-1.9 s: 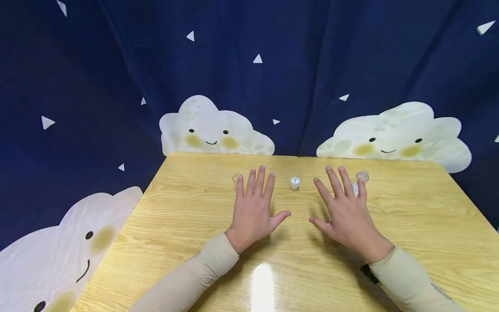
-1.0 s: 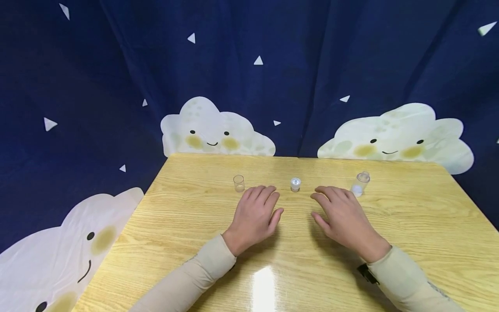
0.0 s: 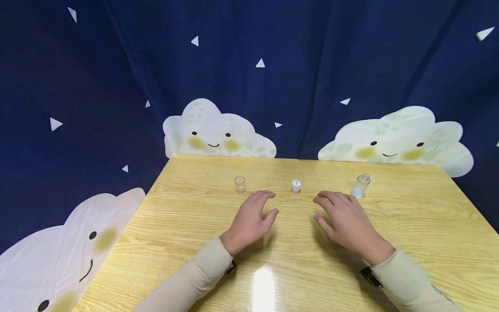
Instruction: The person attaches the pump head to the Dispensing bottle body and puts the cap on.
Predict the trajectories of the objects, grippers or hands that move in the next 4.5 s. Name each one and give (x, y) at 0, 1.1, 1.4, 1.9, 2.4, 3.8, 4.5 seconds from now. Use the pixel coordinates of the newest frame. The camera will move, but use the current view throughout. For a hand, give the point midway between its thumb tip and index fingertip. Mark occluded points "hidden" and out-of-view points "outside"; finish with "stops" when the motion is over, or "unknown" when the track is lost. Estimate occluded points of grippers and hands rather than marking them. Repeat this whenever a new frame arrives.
right hand: (317, 208) (356, 205) (367, 195) (367, 181) (360, 178) stops

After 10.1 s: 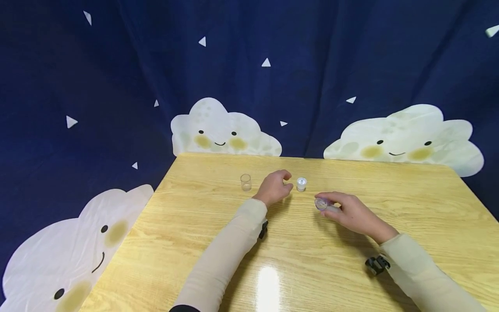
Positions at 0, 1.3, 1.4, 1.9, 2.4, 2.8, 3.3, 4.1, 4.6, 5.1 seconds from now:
clear dispensing bottle body: (327, 207) (327, 208) (327, 208) (328, 208) (330, 208) (329, 208) (329, 207) (323, 205) (318, 206) (313, 203)
white pump head: (301, 184) (301, 182) (301, 182) (302, 183) (301, 184) (296, 184) (291, 187) (283, 192) (274, 195) (269, 196)
left hand: (294, 180) (306, 181) (306, 182) (305, 185) (305, 185) (301, 184) (295, 187) (286, 190) (279, 194) (273, 195)
right hand: (320, 203) (319, 205) (319, 204) (321, 205) (322, 205) (322, 205) (321, 204) (316, 203) (311, 203) (306, 200)

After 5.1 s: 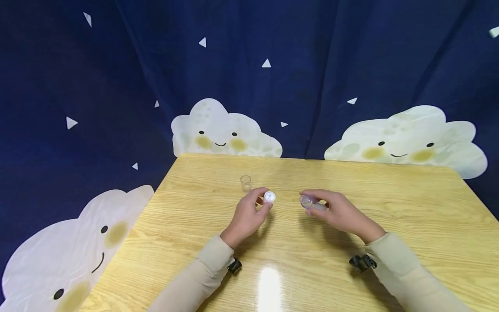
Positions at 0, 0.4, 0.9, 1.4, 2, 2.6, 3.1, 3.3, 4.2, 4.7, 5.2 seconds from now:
clear dispensing bottle body: (313, 205) (311, 205) (309, 208) (309, 206) (307, 207) (302, 208) (303, 209) (305, 209) stops
white pump head: (269, 198) (270, 198) (271, 198) (273, 201) (281, 204) (281, 205) (284, 208) (285, 206) stops
left hand: (273, 196) (275, 197) (276, 198) (279, 201) (287, 205) (287, 205) (291, 209) stops
right hand: (306, 202) (303, 202) (301, 206) (302, 204) (299, 205) (294, 208) (294, 208) (297, 207) stops

